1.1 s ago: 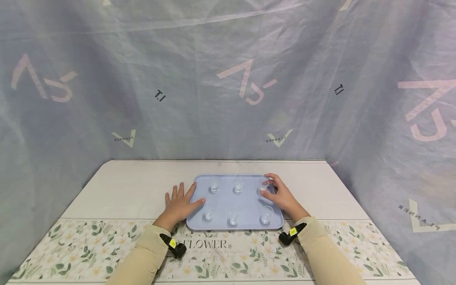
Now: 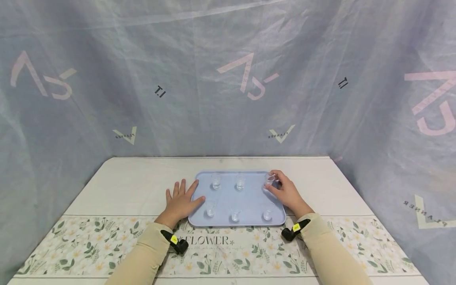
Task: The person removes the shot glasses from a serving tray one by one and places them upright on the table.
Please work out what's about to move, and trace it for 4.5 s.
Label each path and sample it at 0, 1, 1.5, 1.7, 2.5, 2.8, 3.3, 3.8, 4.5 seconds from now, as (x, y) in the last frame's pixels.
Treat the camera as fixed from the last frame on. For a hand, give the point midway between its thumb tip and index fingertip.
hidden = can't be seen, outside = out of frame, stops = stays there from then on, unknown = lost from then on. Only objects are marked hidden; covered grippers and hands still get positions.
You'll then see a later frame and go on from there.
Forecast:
clear shot glass: (270, 181) (315, 178) (320, 179) stops
right hand: (268, 181) (315, 176) (321, 178) (321, 178) (297, 173) (280, 185) (271, 203) (269, 209) (267, 211)

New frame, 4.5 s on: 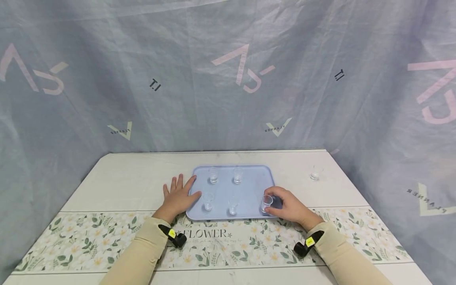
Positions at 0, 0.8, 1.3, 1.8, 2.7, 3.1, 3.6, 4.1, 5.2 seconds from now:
clear shot glass: (266, 203) (267, 198) (272, 185) (274, 175) (279, 171) stops
right hand: (265, 204) (266, 198) (270, 184) (273, 174) (279, 170) (280, 169) (282, 168) (281, 170) (275, 165)

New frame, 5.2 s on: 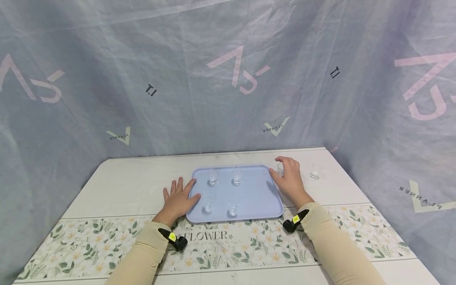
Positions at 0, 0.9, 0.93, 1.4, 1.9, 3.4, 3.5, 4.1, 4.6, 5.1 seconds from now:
right hand: (274, 165) (241, 174) (240, 174) (234, 173) (234, 173) (239, 178) stops

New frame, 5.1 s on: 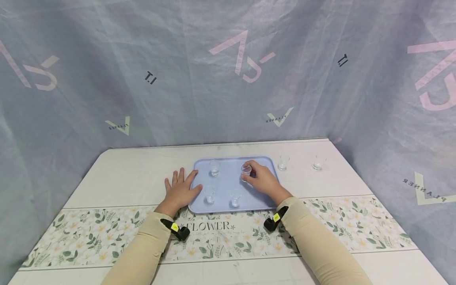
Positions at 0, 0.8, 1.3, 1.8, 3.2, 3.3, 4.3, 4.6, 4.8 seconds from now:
clear shot glass: (245, 172) (256, 171) (275, 174) (294, 176) (323, 176) (325, 176) stops
right hand: (243, 172) (253, 171) (272, 172) (291, 174) (321, 173) (324, 172) stops

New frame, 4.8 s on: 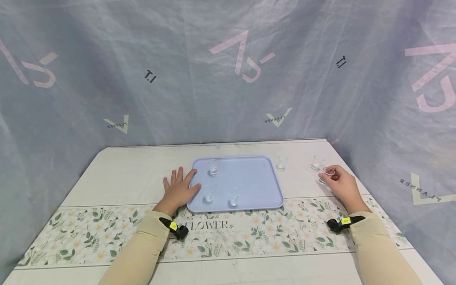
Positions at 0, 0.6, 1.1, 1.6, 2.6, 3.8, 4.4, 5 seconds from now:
right hand: (325, 173) (325, 173) (325, 173) (324, 171) (285, 151) (245, 169) (240, 172) (239, 172)

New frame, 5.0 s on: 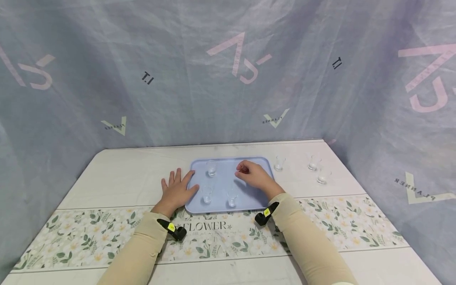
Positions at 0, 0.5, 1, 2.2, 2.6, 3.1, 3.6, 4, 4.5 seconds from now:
right hand: (237, 172) (237, 173) (237, 174) (236, 174) (236, 173) (229, 170) (221, 168) (228, 176) (229, 195)

